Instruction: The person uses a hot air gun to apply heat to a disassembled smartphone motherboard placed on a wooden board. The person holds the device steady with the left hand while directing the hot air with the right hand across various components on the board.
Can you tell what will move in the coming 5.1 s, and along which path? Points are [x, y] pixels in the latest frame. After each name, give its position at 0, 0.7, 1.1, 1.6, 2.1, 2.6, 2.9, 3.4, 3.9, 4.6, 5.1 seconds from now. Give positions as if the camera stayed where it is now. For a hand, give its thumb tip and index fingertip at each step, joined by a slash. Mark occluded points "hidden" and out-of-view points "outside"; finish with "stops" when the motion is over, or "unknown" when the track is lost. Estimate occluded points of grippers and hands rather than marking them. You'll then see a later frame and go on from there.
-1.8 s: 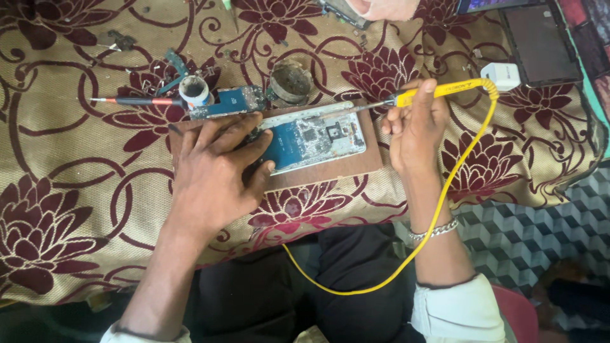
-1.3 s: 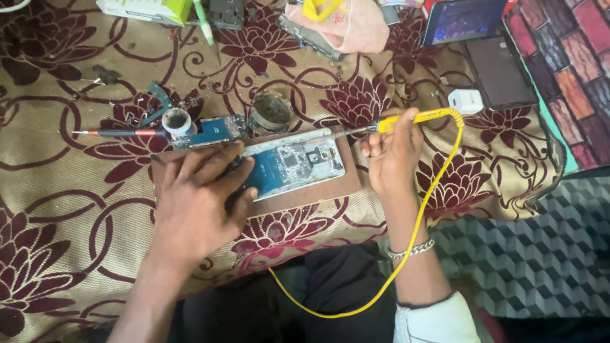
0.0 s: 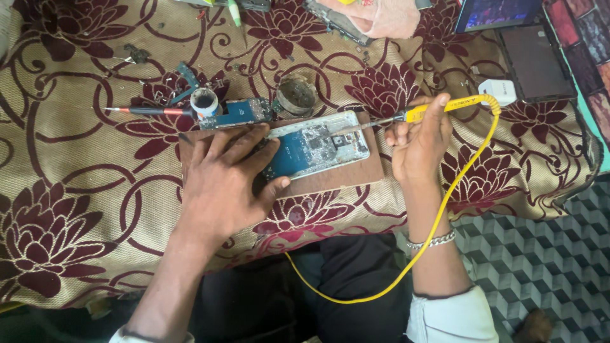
yellow soldering iron: [417, 113] [421, 117] [413, 114] [418, 116] [418, 116] [419, 115] [424, 114] [422, 114] [412, 112] [425, 116] [430, 116]
right hand: [451, 100]/[417, 107] [450, 99]/[421, 111] [440, 100]/[413, 108] [450, 101]/[419, 107] [447, 102]/[420, 108] [449, 100]/[419, 107] [459, 101]/[424, 106] [456, 101]/[422, 107] [436, 98]/[412, 106] [459, 99]/[426, 109] [466, 100]/[430, 110]

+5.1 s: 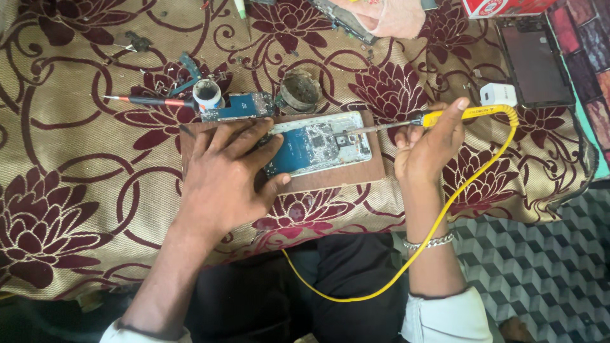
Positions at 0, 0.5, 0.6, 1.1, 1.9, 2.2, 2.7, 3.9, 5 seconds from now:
yellow soldering iron: [434, 118] [432, 118] [431, 117] [418, 113] [419, 112] [415, 112] stops
right hand: [470, 103]/[434, 112] [467, 102]/[433, 112] [465, 101]/[431, 112] [447, 101]/[417, 107] [454, 105]/[420, 105] [447, 104]/[417, 103] [442, 103]/[412, 101] stops

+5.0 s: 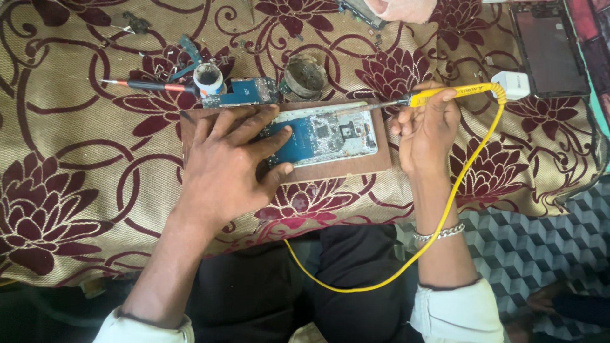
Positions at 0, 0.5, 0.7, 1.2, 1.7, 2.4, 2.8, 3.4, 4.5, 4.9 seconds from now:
yellow soldering iron: [420, 98] [429, 101] [429, 101] [424, 100] [421, 99] [420, 98] [421, 99] [435, 105] [427, 100] [422, 99]
right hand: [454, 92]/[419, 90] [468, 93]/[429, 95] [465, 92]/[429, 96] [455, 92]/[423, 93] [450, 90]/[420, 91] [452, 92]/[418, 90] [453, 91]/[420, 90] [476, 91]/[437, 96] [459, 88]/[428, 96] [456, 91]/[421, 91]

